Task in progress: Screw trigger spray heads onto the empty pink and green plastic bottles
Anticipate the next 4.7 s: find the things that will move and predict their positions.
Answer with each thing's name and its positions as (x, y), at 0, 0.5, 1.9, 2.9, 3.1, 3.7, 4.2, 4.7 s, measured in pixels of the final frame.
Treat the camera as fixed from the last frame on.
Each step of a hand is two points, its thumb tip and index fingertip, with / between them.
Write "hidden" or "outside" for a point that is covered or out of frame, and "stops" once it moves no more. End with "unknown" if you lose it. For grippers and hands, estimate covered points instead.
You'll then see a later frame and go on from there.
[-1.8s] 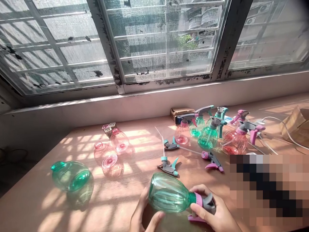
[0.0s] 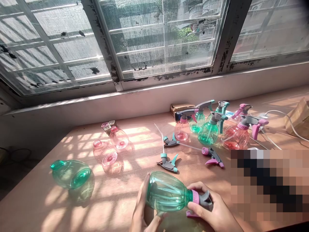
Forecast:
left hand: (162, 207)/(150, 179) (159, 204)/(147, 179) (162, 207)/(152, 180) (159, 204)/(152, 181) (162, 209)/(152, 181) (165, 214)/(150, 179) (167, 220)/(149, 180) (163, 214)/(142, 180)

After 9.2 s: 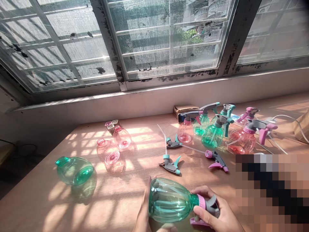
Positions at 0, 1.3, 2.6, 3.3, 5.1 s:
left hand: (168, 223)/(150, 181) (167, 219)/(152, 181) (166, 219)/(151, 182) (168, 216)/(152, 180) (167, 221)/(153, 180)

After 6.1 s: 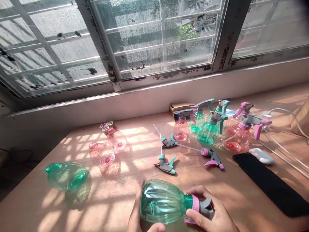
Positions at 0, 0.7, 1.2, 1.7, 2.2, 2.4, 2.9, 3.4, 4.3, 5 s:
green plastic bottle: (164, 202) (163, 197) (166, 198) (167, 196) (167, 197) stops
left hand: (157, 224)/(145, 182) (159, 209)/(148, 182) (157, 213)/(148, 183) (161, 216)/(150, 183) (159, 217)/(147, 181) (162, 221)/(148, 182) (161, 222)/(150, 182) (158, 218)/(150, 185) (159, 218)/(150, 185) (159, 221)/(152, 186)

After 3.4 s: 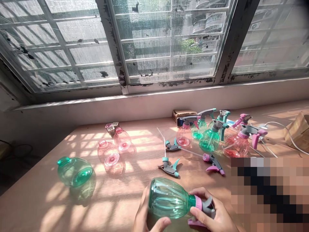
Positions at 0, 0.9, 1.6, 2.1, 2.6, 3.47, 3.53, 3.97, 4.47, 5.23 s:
green plastic bottle: (170, 199) (169, 197) (170, 199) (168, 199) (169, 198) (171, 192) (172, 191) (170, 195) (170, 195) (171, 191)
left hand: (162, 217)/(154, 186) (164, 217)/(153, 185) (165, 220)/(156, 187) (164, 220)/(153, 183) (164, 218)/(151, 183) (152, 200)/(153, 187) (153, 199)/(153, 187) (152, 199)/(148, 182) (155, 205)/(150, 185) (155, 200)/(153, 184)

